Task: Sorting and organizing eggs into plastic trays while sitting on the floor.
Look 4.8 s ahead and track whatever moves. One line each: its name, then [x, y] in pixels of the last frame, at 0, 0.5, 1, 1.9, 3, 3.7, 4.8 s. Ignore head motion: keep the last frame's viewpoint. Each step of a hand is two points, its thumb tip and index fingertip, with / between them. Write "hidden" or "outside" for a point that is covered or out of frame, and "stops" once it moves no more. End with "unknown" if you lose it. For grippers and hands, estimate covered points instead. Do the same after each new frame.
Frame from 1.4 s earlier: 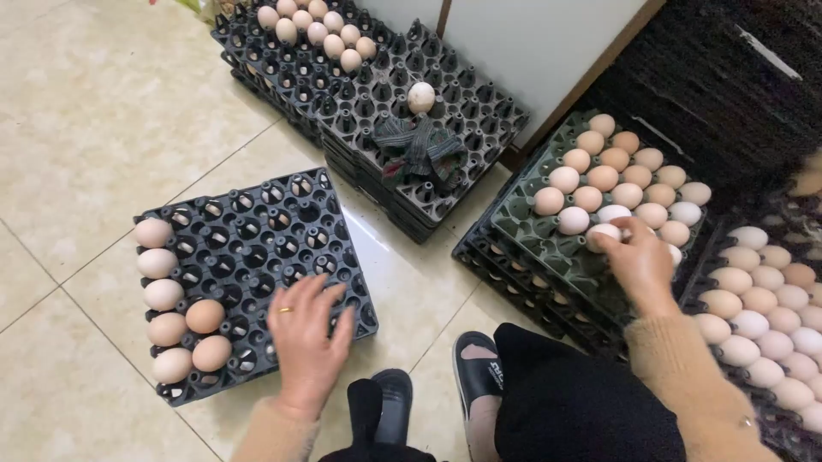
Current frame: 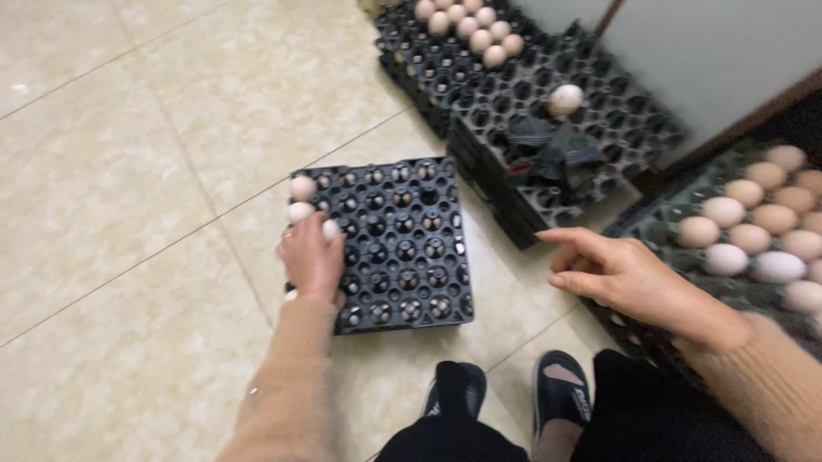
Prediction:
pinkish white egg: [724, 259] [724, 259] [729, 260] [547, 274] [328, 206] [335, 211] [335, 211]
light tan egg: [697, 232] [697, 232] [697, 232] [697, 232] [697, 232] [697, 234] [556, 278]
left hand: [337, 236]/[324, 218] [367, 243]/[353, 219] [485, 277]/[482, 252] [550, 293]/[551, 249] [335, 214]/[323, 196] [432, 231]/[425, 208] [555, 304]/[562, 255]
right hand: [559, 280]/[541, 241] [740, 250]/[761, 234] [720, 257]/[740, 254] [550, 291]/[540, 214] [612, 250]/[609, 213] [691, 243]/[712, 231] [558, 297]/[557, 265]

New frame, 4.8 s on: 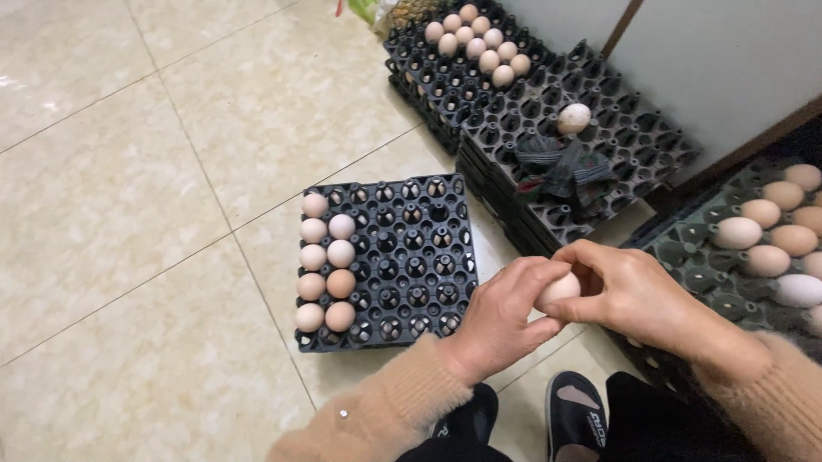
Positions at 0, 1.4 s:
left hand: [556, 316]/[561, 267] [370, 206]/[360, 181]
right hand: [560, 309]/[559, 277] [722, 258]/[736, 233]

